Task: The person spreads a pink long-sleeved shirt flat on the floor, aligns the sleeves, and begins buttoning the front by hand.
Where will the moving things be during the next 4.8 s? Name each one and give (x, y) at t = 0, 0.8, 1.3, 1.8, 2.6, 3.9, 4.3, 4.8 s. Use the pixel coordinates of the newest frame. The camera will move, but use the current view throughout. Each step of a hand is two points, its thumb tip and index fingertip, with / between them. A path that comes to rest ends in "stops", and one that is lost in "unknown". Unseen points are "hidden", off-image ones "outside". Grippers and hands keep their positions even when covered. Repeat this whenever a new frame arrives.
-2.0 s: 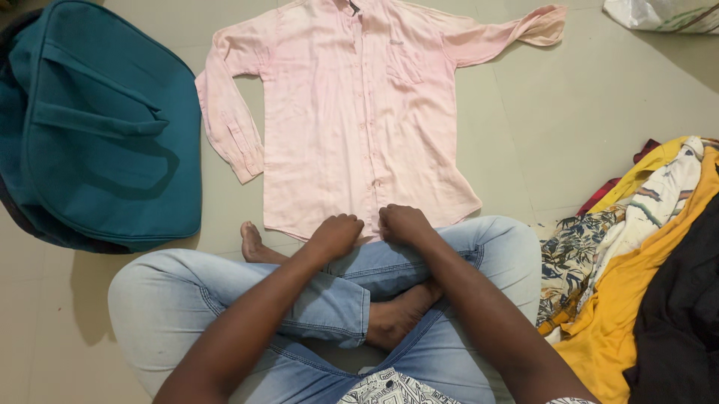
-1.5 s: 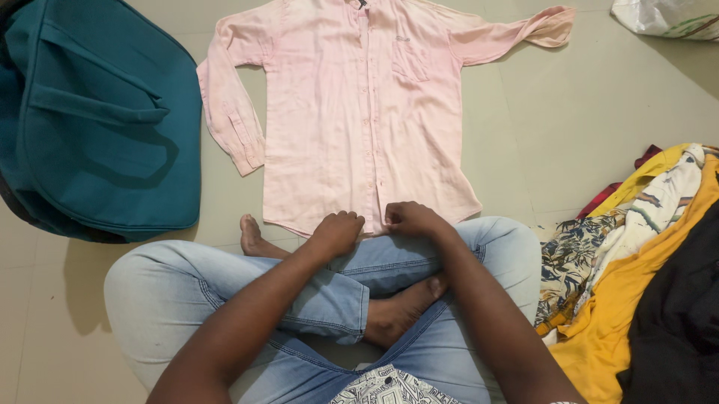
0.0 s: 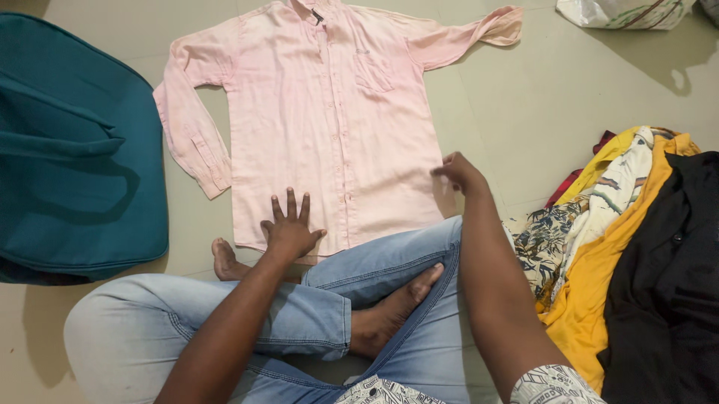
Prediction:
left hand: (325, 231)/(307, 193) (333, 243)/(305, 199) (320, 214)/(291, 177) (303, 211)/(266, 179) (337, 203)/(334, 200) (341, 202)/(335, 203) (334, 202)/(332, 201) (343, 206)/(340, 204)
right hand: (433, 172)/(441, 175) (393, 237)/(389, 195) (396, 199)/(410, 186) (402, 204)/(413, 149) (354, 201)/(356, 199) (354, 202)/(349, 198) (360, 201)/(363, 197) (350, 210)/(359, 199)

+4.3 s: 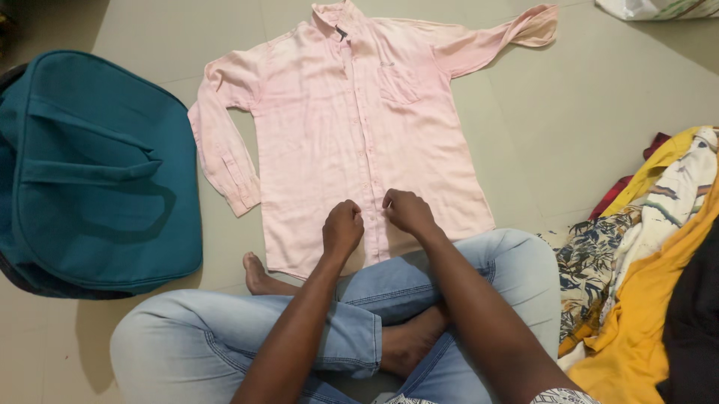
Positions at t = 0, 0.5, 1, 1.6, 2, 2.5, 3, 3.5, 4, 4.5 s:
right hand: (385, 212)/(388, 208) (375, 221)/(384, 210) (372, 219)/(381, 211) (380, 213)/(379, 211) (372, 214)/(375, 217) (371, 220)/(367, 219) (379, 217)/(381, 221) (378, 214)/(380, 202) (372, 217)/(373, 216) (378, 217)/(385, 222)

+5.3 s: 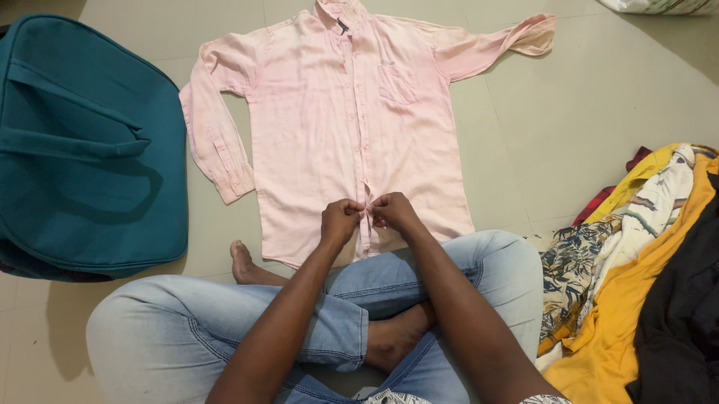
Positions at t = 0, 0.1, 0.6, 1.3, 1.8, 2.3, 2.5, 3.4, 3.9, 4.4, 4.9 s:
right hand: (371, 208)/(371, 212) (370, 208)/(371, 211) (368, 208)/(370, 213) (368, 208)/(369, 212) (369, 209)/(369, 212) (371, 213)/(368, 210) (368, 213)/(368, 211) (367, 214)/(367, 211) (365, 216)/(367, 209) (365, 216)/(367, 210) (369, 242)/(375, 232)

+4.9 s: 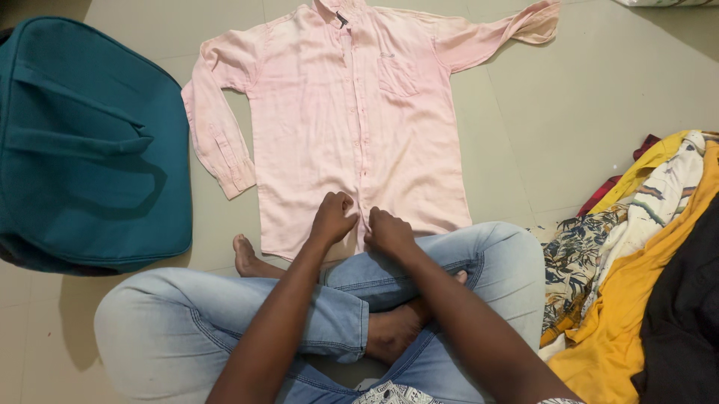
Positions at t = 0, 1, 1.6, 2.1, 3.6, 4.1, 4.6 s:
pink long-sleeved shirt: (356, 122) (353, 138) (353, 138) (353, 139) (354, 130) stops
left hand: (357, 216)/(349, 206) (325, 240)/(287, 192) (335, 236)/(297, 189) (331, 235)/(290, 188) (356, 187)/(357, 187) stops
right hand: (369, 233)/(375, 222) (402, 227)/(415, 172) (405, 210)/(428, 167) (404, 207)/(429, 172) (373, 187)/(372, 184) (366, 181)/(364, 188) (365, 192)/(363, 188)

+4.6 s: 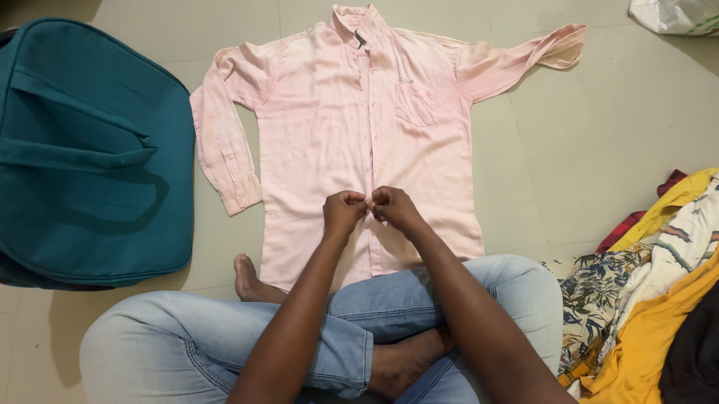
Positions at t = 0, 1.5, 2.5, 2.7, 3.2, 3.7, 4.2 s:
right hand: (372, 208)/(371, 204) (381, 209)/(374, 209) (374, 200)/(381, 185) stops

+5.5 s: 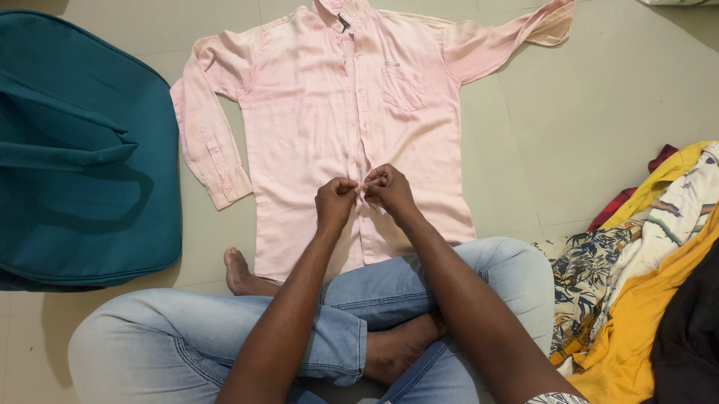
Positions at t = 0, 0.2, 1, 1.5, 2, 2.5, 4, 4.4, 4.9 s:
pink long-sleeved shirt: (355, 129) (354, 129) (354, 129) (355, 128) (354, 129) (354, 128) (351, 147) (352, 152) (354, 143)
left hand: (357, 188)/(356, 185) (357, 189)/(356, 186) (357, 189)/(356, 187) (356, 184)/(355, 186) (355, 184)/(351, 184) (355, 186)/(349, 181) (339, 214)/(316, 182) (329, 223)/(299, 189) (353, 185)/(350, 183)
right hand: (366, 186)/(370, 178) (366, 186)/(369, 179) (366, 187)/(370, 178) (361, 189)/(368, 180) (361, 190)/(361, 185) (360, 188)/(360, 183) (381, 217)/(403, 206) (391, 214)/(419, 195) (366, 190)/(380, 188)

